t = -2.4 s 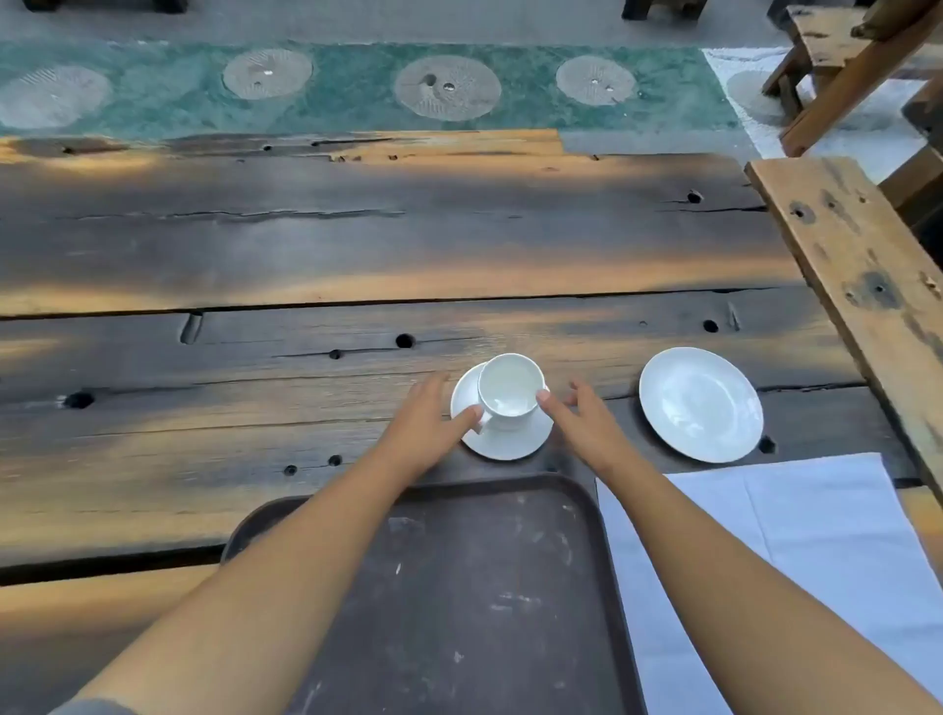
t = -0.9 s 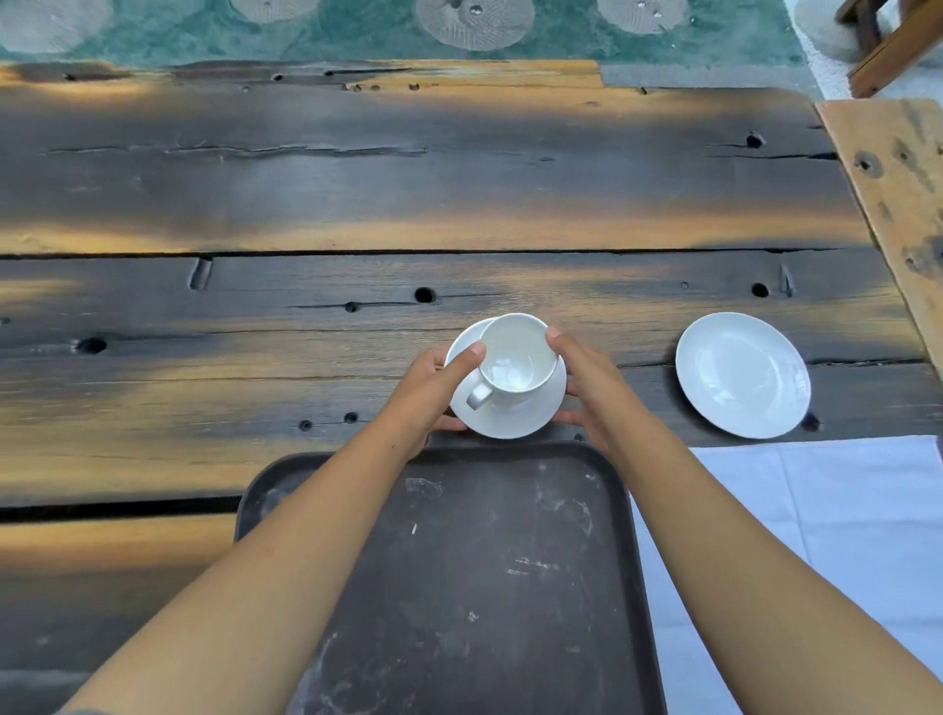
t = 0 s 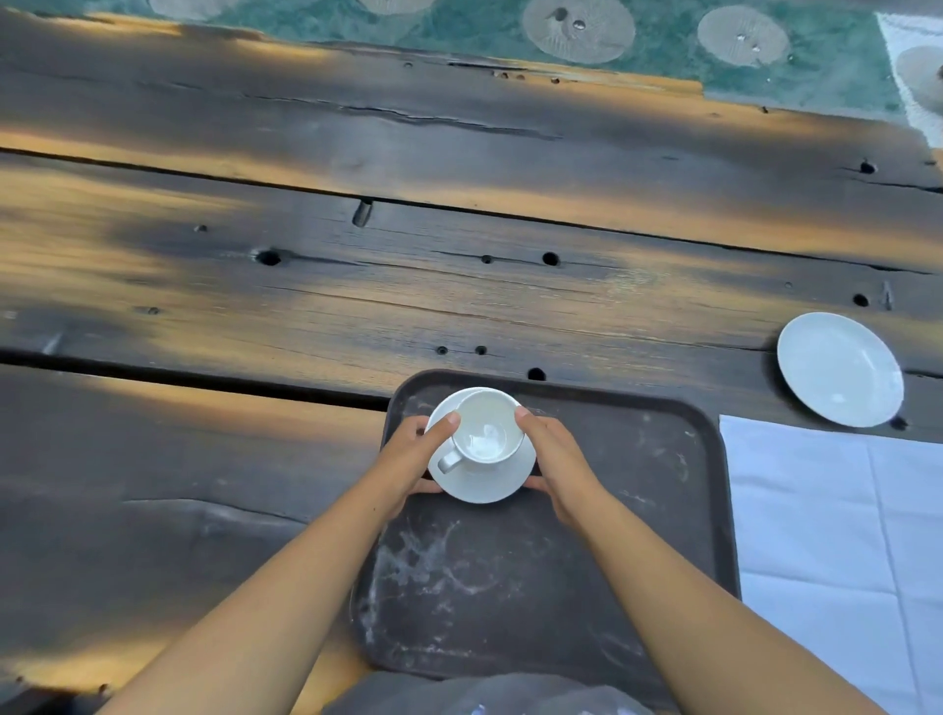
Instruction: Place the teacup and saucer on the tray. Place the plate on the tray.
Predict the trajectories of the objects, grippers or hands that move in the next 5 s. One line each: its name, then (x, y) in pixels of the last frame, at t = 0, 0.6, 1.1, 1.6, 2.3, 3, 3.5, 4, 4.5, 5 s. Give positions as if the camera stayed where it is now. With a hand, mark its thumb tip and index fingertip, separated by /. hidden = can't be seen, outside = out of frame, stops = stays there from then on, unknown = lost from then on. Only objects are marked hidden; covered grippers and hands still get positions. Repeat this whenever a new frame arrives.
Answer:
white saucer: (480, 448) (476, 436) (473, 432) stops
left hand: (456, 411)/(446, 424) (450, 402)/(444, 412) (447, 397)/(438, 405) (465, 455)/(431, 402) (466, 550)/(447, 502) (810, 550)/(767, 505) (858, 463)/(818, 432) (804, 375)/(795, 374) (774, 361)/(782, 360) (779, 365)/(785, 360)
right hand: (517, 408)/(513, 424) (511, 399)/(502, 411) (506, 394)/(498, 410) (507, 439)/(537, 415) (542, 549)/(561, 502) (878, 536)/(864, 496) (934, 482)/(915, 452) (934, 395)/(923, 392) (894, 382)/(893, 380) (919, 391)/(916, 388)

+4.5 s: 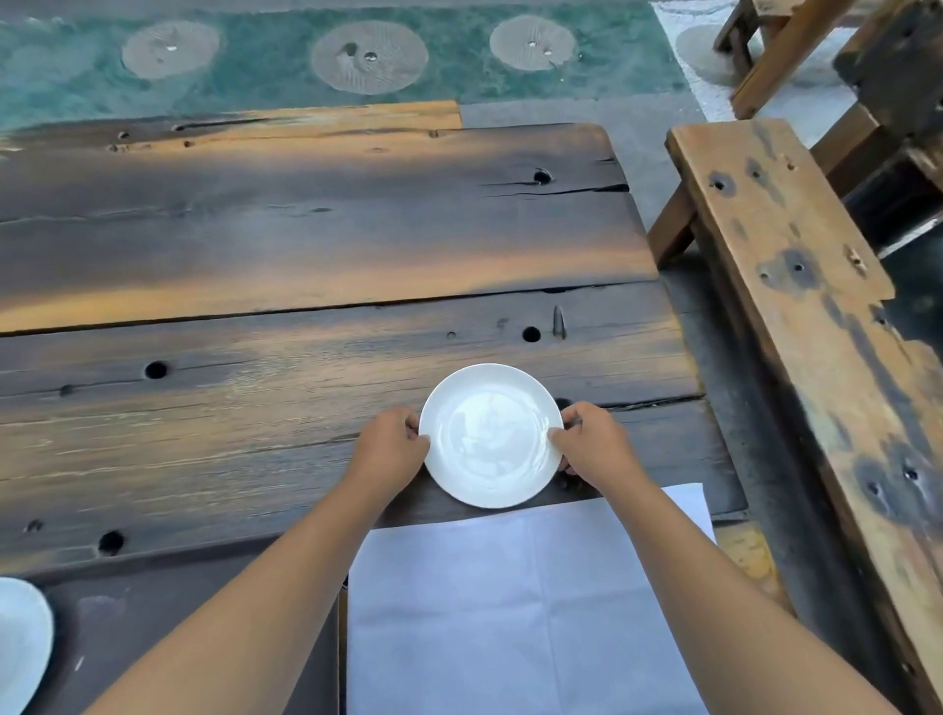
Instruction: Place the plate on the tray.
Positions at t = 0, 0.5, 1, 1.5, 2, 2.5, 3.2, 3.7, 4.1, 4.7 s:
white plate: (491, 435) (483, 446) (412, 570) outside outside outside (201, 666) (214, 653) (224, 646) (209, 661)
left hand: (418, 443)/(425, 439) (400, 456)/(403, 450) (289, 583)/(297, 570) outside outside outside (115, 675)/(112, 673) (126, 670)/(125, 663) (135, 661)/(136, 656) (96, 704)/(102, 681)
right hand: (557, 433)/(554, 430) (563, 447)/(561, 444) (524, 562)/(525, 565) outside outside outside (296, 652)/(302, 660) (299, 636)/(315, 638) (309, 630)/(323, 616) (260, 683)/(290, 634)

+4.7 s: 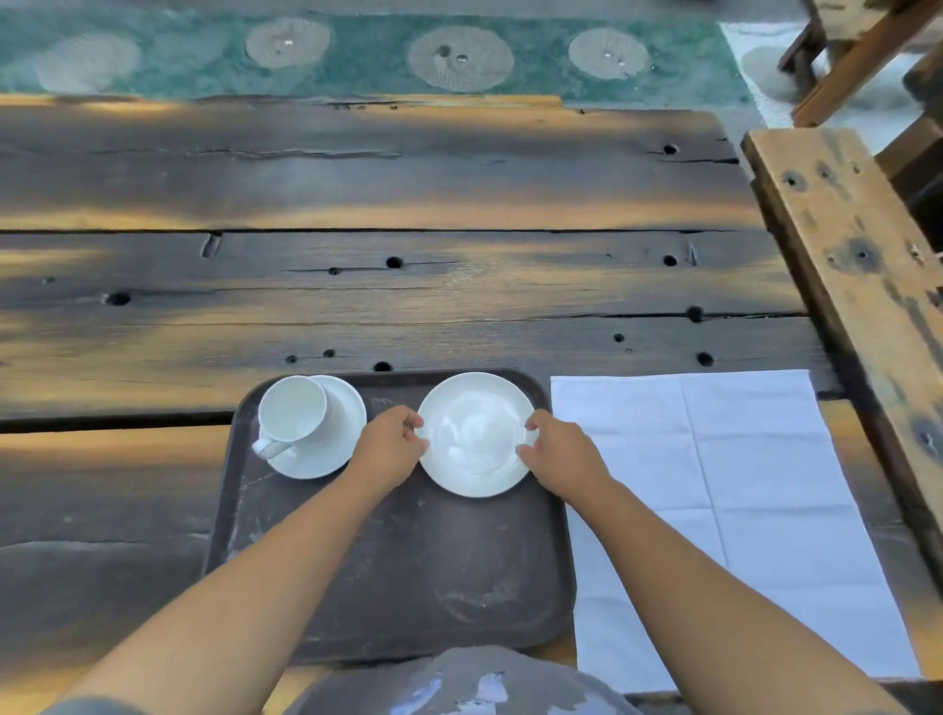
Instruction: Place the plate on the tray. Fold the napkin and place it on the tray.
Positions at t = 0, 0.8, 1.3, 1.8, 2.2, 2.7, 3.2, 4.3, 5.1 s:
white cloth napkin: (711, 510) (711, 510) (711, 510) (711, 510) (711, 510) (726, 503) (782, 493) (697, 510) (667, 495)
left hand: (420, 439)/(421, 428) (522, 465)/(525, 440) (713, 477)/(714, 459) (783, 425)/(792, 420) (809, 391)/(825, 401) (822, 380)/(833, 390) (854, 345)/(869, 359) (630, 363)/(635, 367) (579, 420)/(584, 406)
right hand: (521, 441)/(529, 422) (616, 490)/(622, 474) (823, 584)/(825, 573) (895, 627)/(902, 622) (898, 631)/(920, 640) (905, 629)/(926, 647) outside (729, 635)/(725, 638) (656, 630)/(640, 604)

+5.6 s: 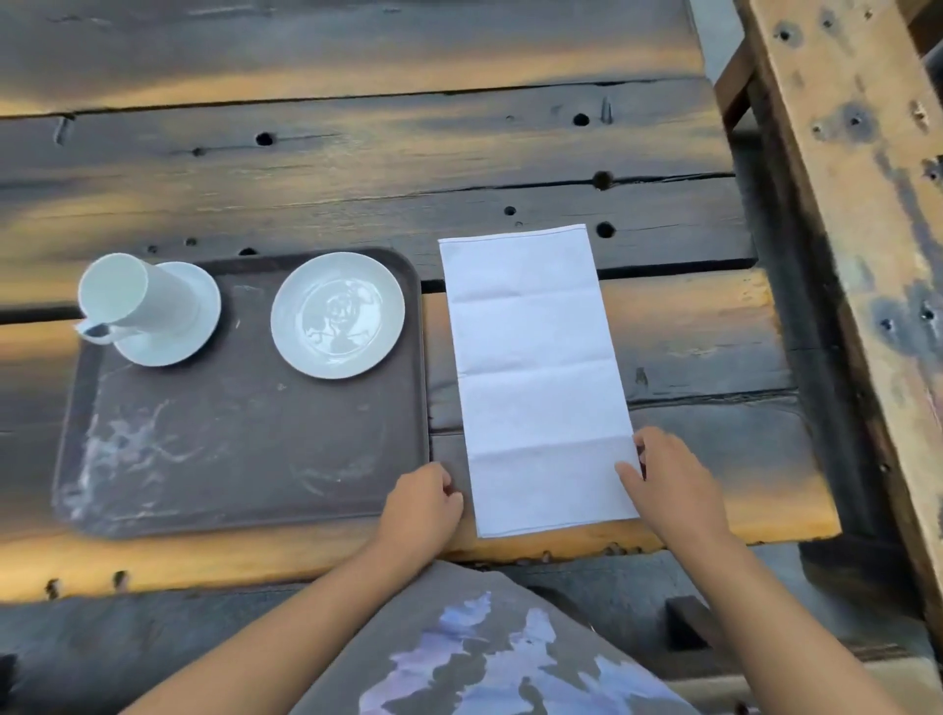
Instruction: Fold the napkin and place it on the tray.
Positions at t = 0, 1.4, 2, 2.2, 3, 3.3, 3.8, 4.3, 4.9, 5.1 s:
white cloth napkin: (536, 372) (524, 310) (519, 307) (520, 307) (518, 300) (519, 304) (533, 347) (531, 381) (523, 353) (526, 353)
left hand: (448, 492)/(449, 491) (425, 311)/(451, 331) (420, 252)/(447, 274) (426, 253)/(446, 273) (456, 346)/(460, 318) (458, 355)/(454, 325) (463, 400)/(472, 369) (468, 423)/(474, 414) (470, 366)/(442, 340) (467, 370)/(446, 334)
right hand: (623, 460)/(635, 450) (636, 299)/(620, 303) (600, 245)/(574, 264) (602, 242)/(582, 260) (605, 319)/(600, 305) (599, 346)/(610, 352) (617, 388)/(628, 397) (630, 397)/(616, 393) (610, 331)/(597, 329) (610, 341)/(612, 338)

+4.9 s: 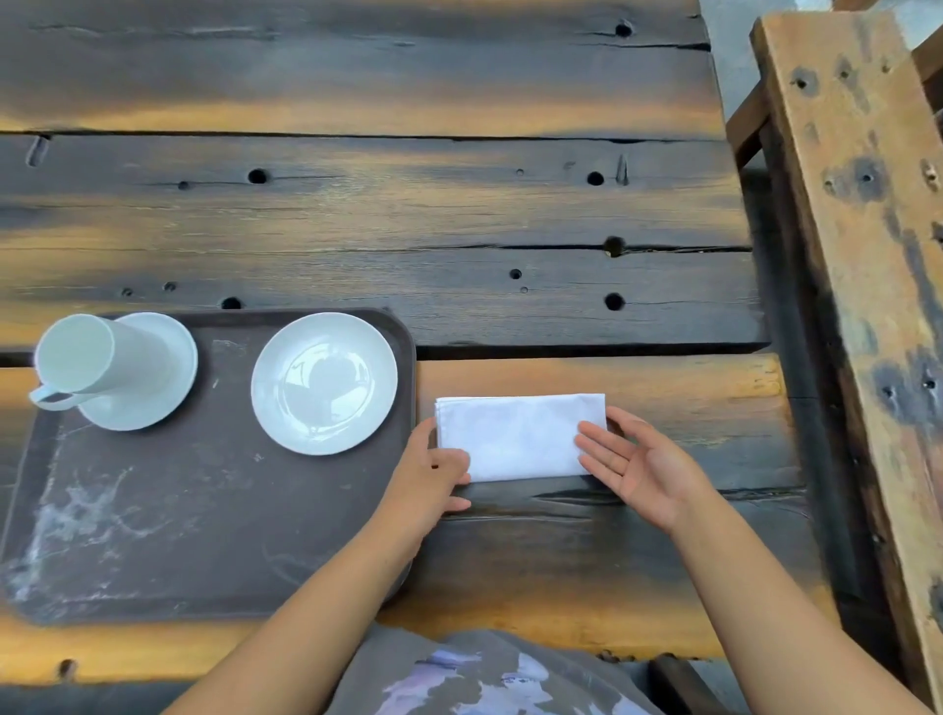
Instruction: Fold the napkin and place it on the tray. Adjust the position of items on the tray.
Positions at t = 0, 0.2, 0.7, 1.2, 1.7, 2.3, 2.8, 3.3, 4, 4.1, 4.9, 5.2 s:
white teacup: (91, 358) (91, 358) (91, 358) (91, 358) (91, 358) (91, 358) (91, 358) (91, 358) (83, 353) (84, 354) (72, 356) (72, 359)
white cloth napkin: (522, 436) (524, 436) (533, 451) (450, 478) (235, 511) (200, 528) (208, 535) stops
left hand: (465, 455)/(435, 415) (461, 455)/(440, 409) (463, 453)/(465, 429) (370, 486)/(351, 453) (139, 518)/(141, 497) (114, 522)/(97, 525) (127, 531)/(94, 536) (67, 497)/(63, 488) (61, 368)/(90, 312) (59, 368)/(88, 315) (62, 376)/(46, 329) (63, 380)/(59, 333)
right hand: (615, 420)/(601, 413) (614, 429)/(617, 423) (603, 449)/(619, 458) (536, 473)/(553, 484) (318, 502)/(332, 518) (280, 528)/(285, 541) (289, 529)/(299, 546) (219, 486)/(230, 487) (79, 380)/(93, 327) (88, 383)/(90, 328) (118, 361)/(105, 318) (122, 369)/(101, 324)

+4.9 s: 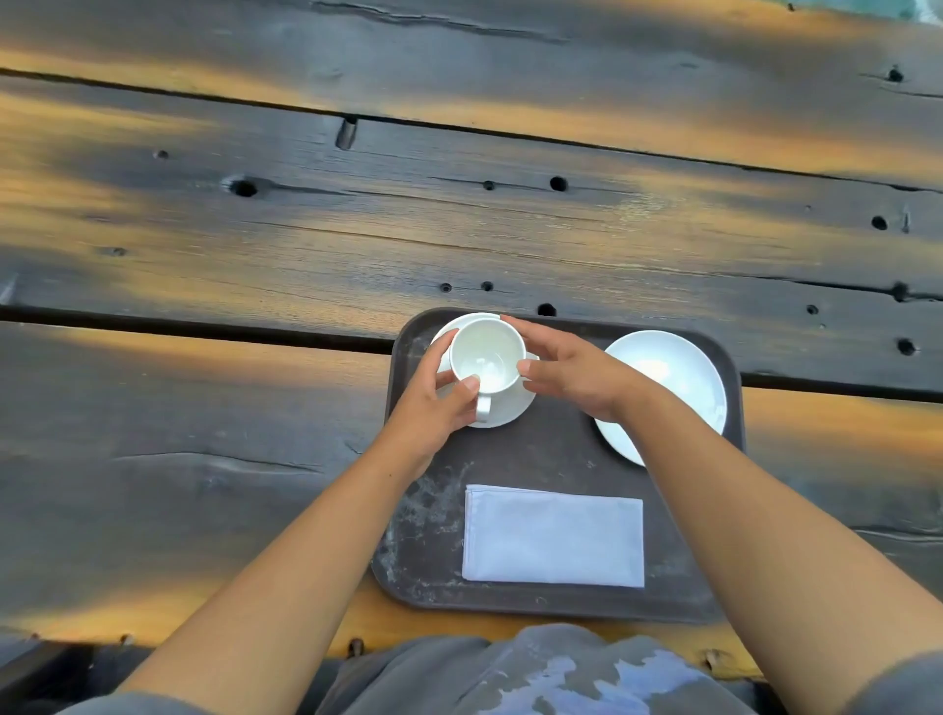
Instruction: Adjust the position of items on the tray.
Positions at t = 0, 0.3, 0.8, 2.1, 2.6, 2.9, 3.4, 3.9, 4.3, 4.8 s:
white teacup: (488, 357) (489, 360) (489, 360) (474, 364) (461, 357) stops
white saucer: (483, 373) (483, 373) (483, 373) (470, 373) (458, 368) stops
left hand: (482, 375)/(468, 328) (482, 379)/(462, 331) (483, 379)/(460, 332) (422, 402)/(428, 401) (410, 396)/(425, 406) (420, 412)/(429, 428) (502, 462)/(497, 430) (585, 423)/(578, 393) (594, 399)/(586, 390) (589, 406)/(596, 395)
right hand: (519, 365)/(496, 320) (521, 373)/(494, 325) (520, 368)/(496, 323) (528, 389)/(526, 400) (517, 383)/(512, 395) (519, 398)/(517, 410) (570, 451)/(576, 434) (686, 447)/(690, 425) (725, 432)/(751, 439) (729, 433)/(749, 445)

